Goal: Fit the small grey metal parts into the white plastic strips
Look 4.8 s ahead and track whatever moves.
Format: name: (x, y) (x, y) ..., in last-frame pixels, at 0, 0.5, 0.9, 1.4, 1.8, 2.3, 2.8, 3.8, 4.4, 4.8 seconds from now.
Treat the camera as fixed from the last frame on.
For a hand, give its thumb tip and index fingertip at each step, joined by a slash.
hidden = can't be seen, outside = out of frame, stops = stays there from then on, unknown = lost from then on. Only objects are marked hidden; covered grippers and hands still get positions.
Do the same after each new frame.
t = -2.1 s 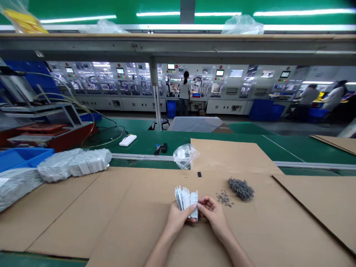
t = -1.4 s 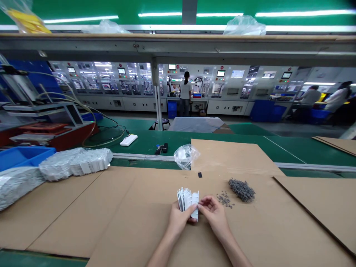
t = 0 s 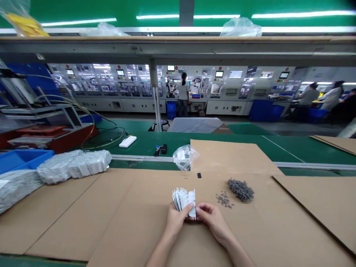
bunch of white plastic strips: (183, 200) (185, 201) (184, 201) (187, 202) (177, 198) (171, 196) (181, 200) (184, 201) stops
white plastic strip: (192, 204) (192, 204) (193, 206) (194, 207) (185, 203) (184, 205) (169, 201) stops
left hand: (193, 204)/(191, 203) (195, 204)/(191, 204) (195, 204)/(192, 204) (197, 207)/(195, 206) (187, 201)/(184, 202) (182, 196)/(180, 199) (191, 203)/(188, 200) (194, 204)/(190, 200) (195, 205)/(191, 202) (196, 206)/(193, 205)
right hand: (199, 208)/(197, 210) (197, 208)/(195, 210) (200, 209)/(199, 211) (201, 208)/(200, 210) (207, 202)/(207, 205) (215, 197)/(215, 198) (201, 207)/(200, 205) (201, 207)/(200, 207) (199, 210)/(198, 212) (199, 208)/(199, 210)

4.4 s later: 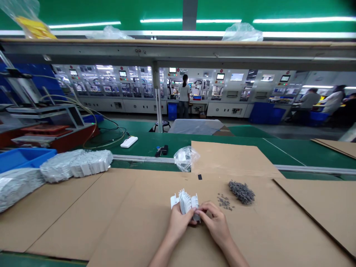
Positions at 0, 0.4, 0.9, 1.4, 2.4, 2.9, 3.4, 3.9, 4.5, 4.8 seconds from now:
bunch of white plastic strips: (186, 202) (187, 203) (185, 202) (186, 203) (178, 198) (176, 198) (177, 198) (178, 198) (189, 207) (187, 204)
white plastic strip: (195, 206) (196, 207) (194, 206) (195, 207) (188, 207) (176, 201) stops
left hand: (196, 206)/(192, 203) (197, 207)/(194, 206) (195, 206)/(192, 204) (195, 206)/(192, 206) (186, 201)/(183, 205) (188, 200)/(184, 204) (188, 201)/(185, 204) (189, 201)/(185, 204) (198, 211)/(196, 211) (197, 209)/(194, 210)
right hand: (200, 211)/(199, 214) (200, 210)/(200, 211) (201, 209)/(199, 213) (201, 209)/(200, 212) (222, 195)/(221, 195) (219, 196)/(219, 194) (218, 199)/(220, 193) (219, 199)/(220, 193) (202, 207)/(203, 204) (200, 207)/(201, 206)

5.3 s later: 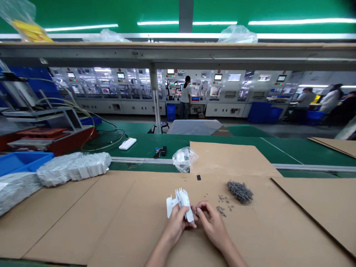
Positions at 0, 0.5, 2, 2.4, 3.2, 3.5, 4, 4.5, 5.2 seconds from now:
bunch of white plastic strips: (184, 203) (185, 204) (185, 205) (185, 204) (186, 205) (186, 205) (170, 197) (187, 205) (184, 203)
left hand: (191, 206)/(192, 206) (195, 208)/(192, 206) (193, 206)/(190, 207) (193, 206)/(190, 207) (193, 206)/(191, 209) (194, 207)/(191, 209) (180, 198)/(179, 202) (194, 208)/(194, 205) (195, 209)/(191, 207)
right hand: (200, 211)/(197, 211) (200, 211)/(198, 212) (199, 209)/(198, 213) (198, 209)/(197, 214) (200, 209)/(199, 213) (199, 209)/(198, 214) (206, 208)/(205, 205) (202, 208)/(199, 211) (198, 211)/(196, 210)

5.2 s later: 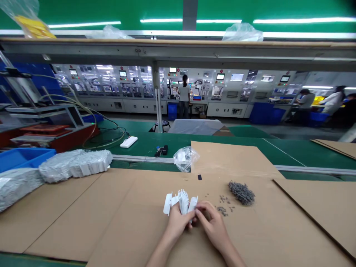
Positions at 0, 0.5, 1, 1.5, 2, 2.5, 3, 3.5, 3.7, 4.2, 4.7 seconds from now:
bunch of white plastic strips: (185, 202) (185, 202) (187, 205) (186, 204) (187, 205) (173, 198) (183, 203) (185, 203) (183, 202) (184, 204) (182, 202)
left hand: (196, 208)/(192, 206) (195, 207)/(191, 204) (196, 208)/(194, 207) (195, 206)/(193, 205) (197, 207)/(194, 208) (182, 197)/(180, 196) (192, 203)/(189, 203) (196, 207)/(190, 196) (193, 204)/(187, 193) stops
right hand: (200, 210)/(197, 210) (201, 209)/(198, 210) (201, 209)/(200, 209) (198, 209)/(196, 212) (200, 208)/(200, 214) (206, 197)/(207, 198) (198, 204)/(196, 209) (199, 203)/(198, 208) (198, 204)/(197, 210) (196, 207)/(196, 210) (199, 207)/(200, 209)

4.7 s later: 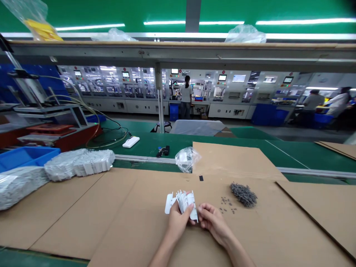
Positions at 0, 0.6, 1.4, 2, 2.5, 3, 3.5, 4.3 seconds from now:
bunch of white plastic strips: (184, 202) (175, 198) (178, 198) (175, 198) (175, 199) (184, 202) (187, 204) (187, 204)
left hand: (193, 204)/(188, 193) (183, 196)/(182, 195) (188, 198)/(185, 198) (184, 197)/(183, 198) (186, 197)/(184, 199) (192, 203)/(188, 201) (193, 205)/(190, 204) (195, 205)/(192, 204)
right hand: (201, 208)/(202, 210) (211, 218)/(211, 217) (220, 200)/(219, 203) (219, 205)/(220, 205) (220, 204)/(218, 202) (204, 209)/(203, 208) (204, 213)/(198, 211) (199, 211)/(198, 209)

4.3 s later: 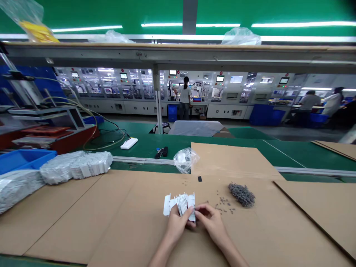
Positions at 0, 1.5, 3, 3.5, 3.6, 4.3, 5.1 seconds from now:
bunch of white plastic strips: (185, 205) (187, 207) (177, 203) (170, 200) (172, 200) (184, 206) (183, 204)
left hand: (193, 207)/(190, 205) (194, 209)/(193, 215) (185, 204)/(181, 210) (181, 198)/(180, 199) (183, 200)/(183, 200) (195, 209)/(193, 210) (191, 204)/(189, 201)
right hand: (197, 212)/(196, 210) (199, 211)/(200, 213) (195, 192)/(194, 194) (186, 193)/(186, 195) (188, 198)/(188, 200) (198, 207)/(197, 206) (195, 208)/(194, 209)

